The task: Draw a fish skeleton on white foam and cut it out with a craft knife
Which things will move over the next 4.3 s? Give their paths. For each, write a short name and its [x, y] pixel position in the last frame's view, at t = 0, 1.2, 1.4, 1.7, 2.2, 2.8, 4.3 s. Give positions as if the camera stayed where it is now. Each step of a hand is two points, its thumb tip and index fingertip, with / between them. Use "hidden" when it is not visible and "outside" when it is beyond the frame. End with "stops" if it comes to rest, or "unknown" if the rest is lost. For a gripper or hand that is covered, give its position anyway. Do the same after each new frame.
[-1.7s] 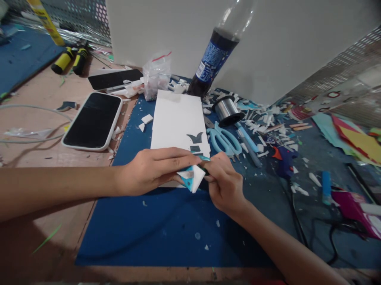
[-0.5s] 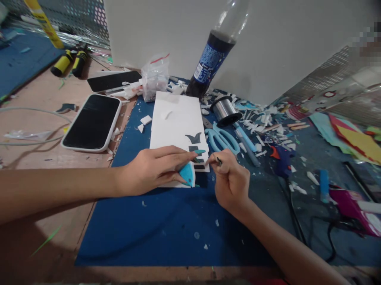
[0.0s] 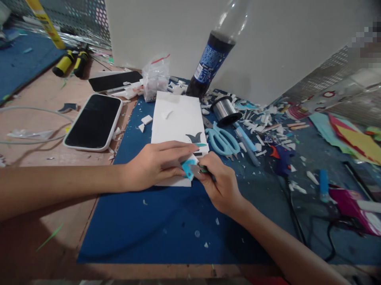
blue and white foam fish head piece: [189, 167] [186, 164] [186, 164] [185, 165] [187, 166] [187, 169] [186, 158]
left hand: [184, 168]/[198, 149] [188, 181]/[195, 150] [188, 182]/[195, 153] [187, 180]/[193, 149] [186, 177]/[197, 152] [186, 179]/[199, 154] [187, 174]/[197, 147]
right hand: [196, 170]/[197, 174] [206, 165]/[200, 168] [204, 164]/[200, 168] [204, 162]/[201, 166] [205, 161]/[201, 166] [200, 163]/[197, 167] [203, 163]/[197, 166]

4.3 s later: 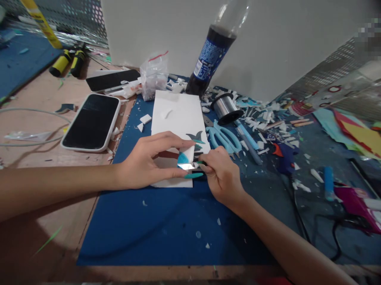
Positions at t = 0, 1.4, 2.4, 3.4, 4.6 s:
left hand: [186, 175]/[197, 147] [183, 173]/[196, 158] [186, 174]/[197, 141] [183, 166]/[180, 153] [184, 169]/[187, 159]

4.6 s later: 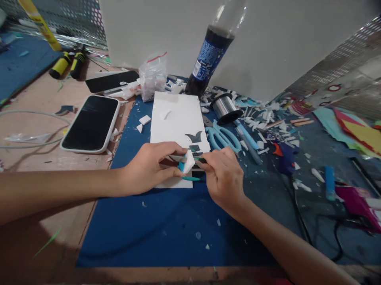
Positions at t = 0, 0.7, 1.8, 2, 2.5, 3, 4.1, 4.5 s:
blue and white foam fish head piece: [186, 163] [182, 154] [182, 158] [181, 158] [180, 157] [182, 161] [182, 165] [183, 166]
left hand: [183, 170]/[186, 159] [186, 170]/[184, 142] [183, 174]/[188, 141] [183, 174]/[191, 142] [185, 171]/[192, 144] [186, 176]/[194, 149] [185, 176]/[200, 151] [185, 177]/[197, 143]
right hand: [205, 156]/[203, 165] [203, 163]/[204, 173] [201, 165]/[201, 171] [200, 164]/[200, 171] [202, 163]/[200, 169] [198, 163]/[196, 169] [201, 165]/[195, 167] [201, 165]/[197, 169]

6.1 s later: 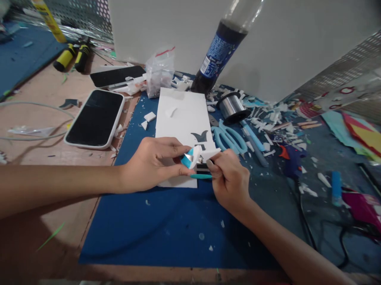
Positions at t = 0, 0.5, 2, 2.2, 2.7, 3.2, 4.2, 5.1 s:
blue and white foam fish head piece: [189, 159] [194, 176] [190, 168] [190, 168] [189, 167] [190, 167] [187, 162] [182, 153]
green-handled craft knife: [206, 160] [220, 148] [204, 163] [203, 163] [203, 162] [204, 161] [209, 163] [224, 151]
left hand: [193, 172]/[196, 159] [195, 182]/[201, 166] [195, 178]/[191, 177] [195, 177]/[190, 178] [195, 177]/[194, 172] [196, 178]/[198, 168] [195, 176]/[191, 152] [192, 164]/[182, 143]
right hand: [209, 161]/[207, 168] [221, 151]/[215, 163] [207, 163]/[204, 171] [206, 163]/[203, 170] [208, 162]/[205, 170] [209, 162]/[206, 170] [214, 162]/[211, 172] [231, 148]/[217, 159]

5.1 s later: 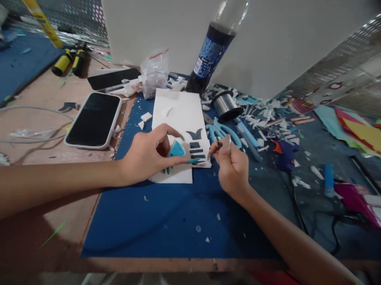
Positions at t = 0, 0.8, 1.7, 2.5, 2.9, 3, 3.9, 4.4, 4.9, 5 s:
blue and white foam fish head piece: [177, 150] [181, 147] [183, 153] [192, 162] [190, 160] [190, 160] [192, 162] [192, 162] [195, 171] [194, 171]
green-handled craft knife: [217, 146] [262, 83] [215, 152] [205, 166] stops
left hand: [187, 160]/[177, 140] [186, 160]/[177, 138] [190, 166]/[183, 142] [196, 170]/[196, 151] [192, 166]/[193, 151] [191, 165]/[193, 151] [192, 166]/[197, 155] [193, 168]/[197, 156] [194, 171]/[199, 159] [194, 171]/[199, 157]
right hand: [223, 144]/[211, 155] [286, 39]/[287, 79] [227, 155]/[224, 166] [212, 166]/[208, 169] [210, 166]/[207, 170] [210, 166]/[207, 170] [209, 166]/[206, 169] stops

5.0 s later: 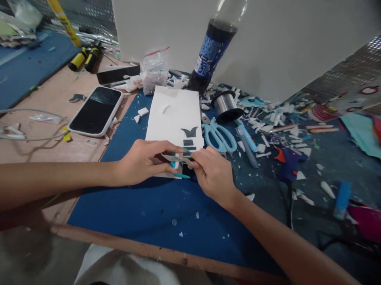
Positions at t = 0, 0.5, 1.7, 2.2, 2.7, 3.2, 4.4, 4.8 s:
blue and white foam fish head piece: [176, 165] [172, 156] [173, 158] [173, 159] [173, 162] [174, 166] [175, 164] [177, 156]
green-handled craft knife: [188, 160] [188, 162] [190, 161] [195, 156] [189, 152] [186, 163] [197, 153] [198, 151]
left hand: [175, 165]/[182, 153] [175, 166]/[179, 149] [174, 164]/[179, 150] [177, 166]/[179, 150] [182, 180]/[177, 153] [183, 187]/[176, 158] [183, 182]/[182, 153] [180, 166]/[177, 148]
right hand: [191, 160]/[190, 164] [194, 161]/[194, 168] [192, 162]/[192, 166] [202, 158]/[199, 167] [183, 160]/[186, 161] [193, 164]/[187, 170] [186, 160]/[188, 167] [188, 157]/[186, 164]

